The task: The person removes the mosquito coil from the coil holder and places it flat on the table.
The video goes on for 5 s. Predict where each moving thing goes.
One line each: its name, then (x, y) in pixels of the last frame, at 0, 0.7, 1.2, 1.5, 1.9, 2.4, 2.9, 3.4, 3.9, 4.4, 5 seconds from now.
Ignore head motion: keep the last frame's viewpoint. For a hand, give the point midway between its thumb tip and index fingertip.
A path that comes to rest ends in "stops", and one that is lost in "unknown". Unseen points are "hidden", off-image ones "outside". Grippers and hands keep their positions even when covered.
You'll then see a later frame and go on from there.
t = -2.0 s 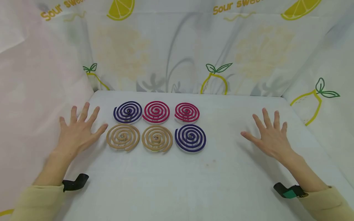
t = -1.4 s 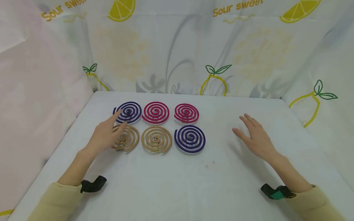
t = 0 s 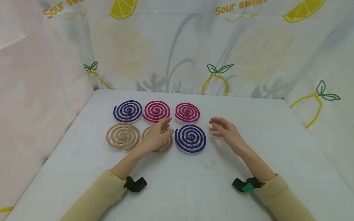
purple mosquito coil: (190, 138) (190, 138) (191, 138) (191, 137) (191, 136) (194, 131) (199, 119) (202, 112) (206, 105) (208, 100) (214, 97)
left hand: (169, 124) (174, 130) (175, 132) (175, 133) (175, 133) (177, 127) (181, 116) (185, 108) (189, 103) (192, 98) (198, 95)
right hand: (209, 121) (202, 130) (201, 132) (201, 131) (202, 131) (205, 126) (211, 114) (213, 109) (217, 102) (219, 99) (225, 96)

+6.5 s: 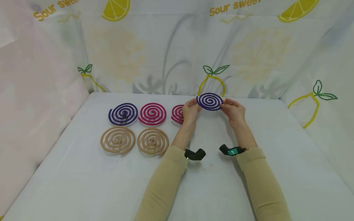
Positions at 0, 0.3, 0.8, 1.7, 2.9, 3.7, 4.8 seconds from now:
left hand: (195, 102) (197, 103) (199, 107) (200, 108) (186, 95) (165, 102) (170, 109)
right hand: (221, 102) (222, 104) (221, 107) (220, 107) (215, 94) (204, 96) (194, 111)

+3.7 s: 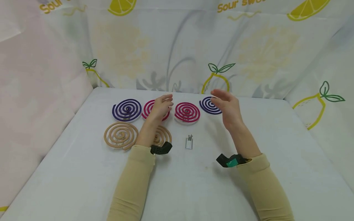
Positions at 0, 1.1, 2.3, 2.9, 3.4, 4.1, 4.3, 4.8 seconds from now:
pink mosquito coil: (187, 112) (187, 112) (188, 109) (190, 108) (193, 106) (211, 109) (215, 112) (216, 118)
left hand: (169, 99) (174, 107) (174, 106) (176, 103) (179, 102) (197, 104) (199, 108) (200, 114)
right hand: (209, 95) (198, 109) (198, 109) (200, 107) (203, 105) (222, 107) (226, 110) (228, 115)

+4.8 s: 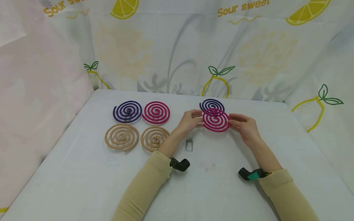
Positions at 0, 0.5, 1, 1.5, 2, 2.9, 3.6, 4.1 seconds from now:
left hand: (200, 116) (200, 118) (201, 121) (202, 122) (203, 121) (204, 118) (172, 120) (146, 122)
right hand: (228, 117) (227, 120) (228, 122) (228, 122) (228, 120) (228, 116) (201, 119) (182, 118)

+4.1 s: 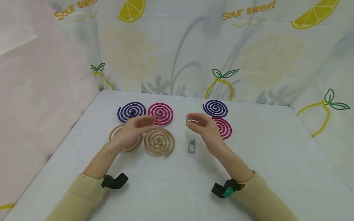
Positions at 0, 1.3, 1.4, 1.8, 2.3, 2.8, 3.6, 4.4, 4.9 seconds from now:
tan mosquito coil: (159, 141) (159, 141) (159, 141) (159, 141) (159, 141) (159, 140) (166, 135) (186, 134) (201, 136)
left hand: (150, 123) (147, 134) (146, 134) (146, 135) (146, 135) (146, 135) (151, 131) (171, 130) (185, 131)
right hand: (185, 120) (170, 135) (169, 135) (168, 137) (167, 138) (168, 137) (174, 132) (195, 132) (211, 132)

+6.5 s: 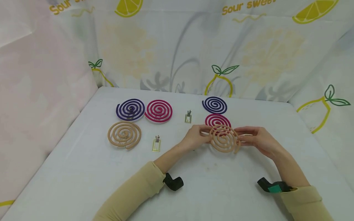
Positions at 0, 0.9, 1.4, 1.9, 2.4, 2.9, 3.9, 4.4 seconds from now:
tan mosquito coil: (224, 139) (224, 148) (225, 150) (224, 147) (224, 150) stops
left hand: (210, 134) (214, 148) (215, 152) (214, 150) (214, 148) (212, 143) (211, 136) (197, 118)
right hand: (233, 134) (232, 143) (232, 144) (231, 142) (231, 143) (231, 142) (231, 138) (231, 130)

